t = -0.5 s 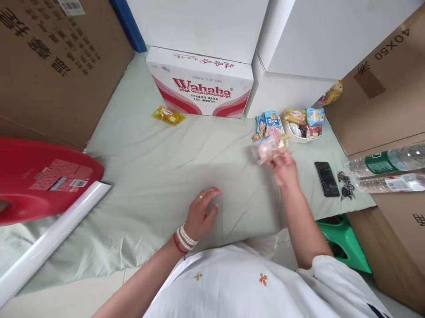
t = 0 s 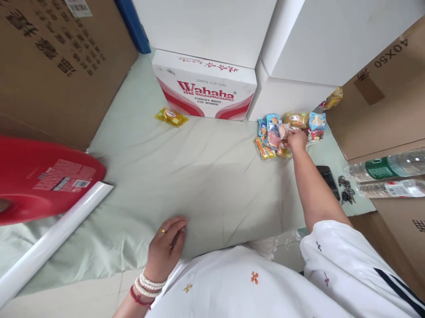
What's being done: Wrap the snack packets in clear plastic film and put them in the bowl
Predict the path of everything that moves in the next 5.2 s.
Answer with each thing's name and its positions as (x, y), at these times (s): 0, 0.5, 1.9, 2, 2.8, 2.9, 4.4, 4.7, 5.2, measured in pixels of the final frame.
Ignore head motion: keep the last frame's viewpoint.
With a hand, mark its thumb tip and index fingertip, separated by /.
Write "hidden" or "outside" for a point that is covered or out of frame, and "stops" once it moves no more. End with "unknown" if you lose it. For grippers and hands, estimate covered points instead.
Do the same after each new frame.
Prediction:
roll of plastic film: (52, 240) (37, 251) (207, 207) (207, 211) (211, 210) (212, 211) (208, 210) (211, 210) (212, 214)
left hand: (183, 230)/(189, 224) (68, 239)/(33, 235) (210, 220)/(201, 211) (211, 217)/(202, 212) (214, 215)/(210, 203) (216, 216)/(211, 204) (214, 216)/(203, 204) (217, 218)/(206, 206) (215, 218)/(210, 207)
right hand: (290, 133)/(288, 134) (289, 166)/(288, 166) (214, 200)/(218, 205) (215, 200)/(219, 205) (219, 199)/(220, 200) (220, 199)/(222, 201) (219, 203)/(218, 202) (218, 204)/(220, 204) (220, 205)/(224, 205)

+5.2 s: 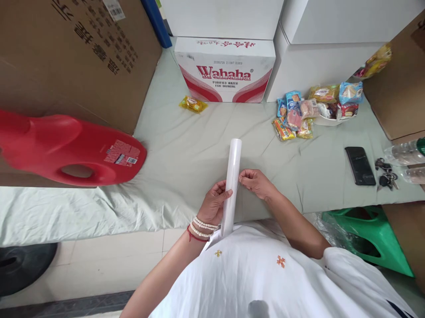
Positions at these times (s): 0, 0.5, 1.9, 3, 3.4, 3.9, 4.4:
roll of plastic film: (231, 186) (229, 184) (216, 183) (215, 185) (204, 184) (190, 181) (197, 181)
sheet of clear plastic film: hidden hidden (232, 171) (261, 170) (260, 170) (243, 173) (245, 173)
left hand: (234, 190)/(229, 183) (232, 188)/(226, 180) (210, 174)/(224, 174) (228, 182)/(220, 179) (217, 177)/(210, 178) (197, 177)/(193, 177) (203, 176)/(196, 170)
right hand: (238, 180)/(241, 182) (234, 178)/(240, 185) (238, 168)/(239, 176) (307, 143)/(300, 152) (315, 144)/(311, 153) (283, 149)/(282, 155) (301, 142)/(301, 148)

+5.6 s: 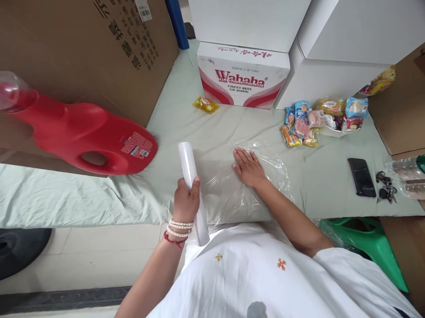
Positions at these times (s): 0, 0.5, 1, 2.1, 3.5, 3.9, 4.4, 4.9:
roll of plastic film: (193, 193) (163, 196) (181, 185) (165, 167) stops
sheet of clear plastic film: (247, 181) (235, 181) (238, 181) (251, 176) stops
left hand: (197, 177)/(193, 185) (166, 190)/(159, 200) (186, 172)/(180, 177) (222, 146)/(220, 152) (230, 164)/(222, 150) unknown
right hand: (234, 165)/(234, 152) (236, 163)/(236, 151) (235, 164)/(236, 151) (237, 163)/(236, 150) (281, 145)/(277, 143) (266, 141)/(271, 142) (271, 143)/(271, 141) (272, 141)/(274, 142)

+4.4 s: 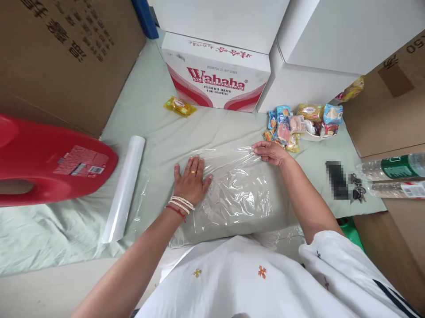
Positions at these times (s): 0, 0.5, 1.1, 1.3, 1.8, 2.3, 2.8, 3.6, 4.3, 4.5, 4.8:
right hand: (253, 152)/(254, 148) (255, 150)/(257, 150) (256, 149)/(251, 141) (254, 147)/(248, 140) (254, 147)/(248, 142) (254, 150)/(248, 146) (254, 151)/(251, 145) (256, 150)/(257, 149) (263, 140)/(262, 141) (252, 154)/(252, 154) (250, 156)/(248, 157)

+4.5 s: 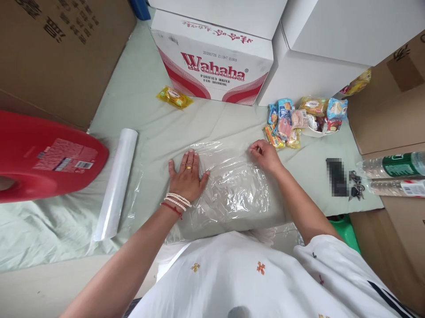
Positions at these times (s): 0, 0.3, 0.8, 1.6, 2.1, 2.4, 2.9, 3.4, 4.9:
right hand: (251, 150)/(251, 150) (249, 152)/(247, 153) (251, 149)/(253, 151) (255, 149)/(252, 147) (253, 168)/(246, 165) (253, 153)/(249, 151) (244, 157)/(240, 154) (245, 157)/(241, 158) (256, 138)/(260, 140)

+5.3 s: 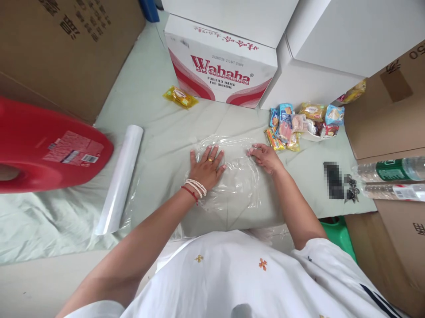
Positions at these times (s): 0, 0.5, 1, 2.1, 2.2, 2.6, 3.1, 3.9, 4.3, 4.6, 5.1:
sheet of clear plastic film: (230, 172) (228, 172) (224, 167) (224, 167) (224, 167) (224, 167) (223, 160) stops
yellow snack packet: (181, 97) (181, 97) (181, 97) (178, 95) (179, 101) (226, 166) stops
left hand: (225, 166)/(226, 152) (226, 166)/(224, 151) (222, 162)/(220, 145) (210, 177)/(204, 149) (211, 178)/(204, 149) (207, 171)/(197, 145) (193, 166)/(190, 169) (200, 176)/(191, 175) (177, 182)/(173, 180) (206, 183)/(206, 178) (198, 193)/(194, 195)
right hand: (249, 149)/(252, 148) (253, 151)/(256, 149) (248, 182)/(244, 170) (182, 106)/(183, 94) (188, 107)/(187, 98) (237, 171)/(231, 159) stops

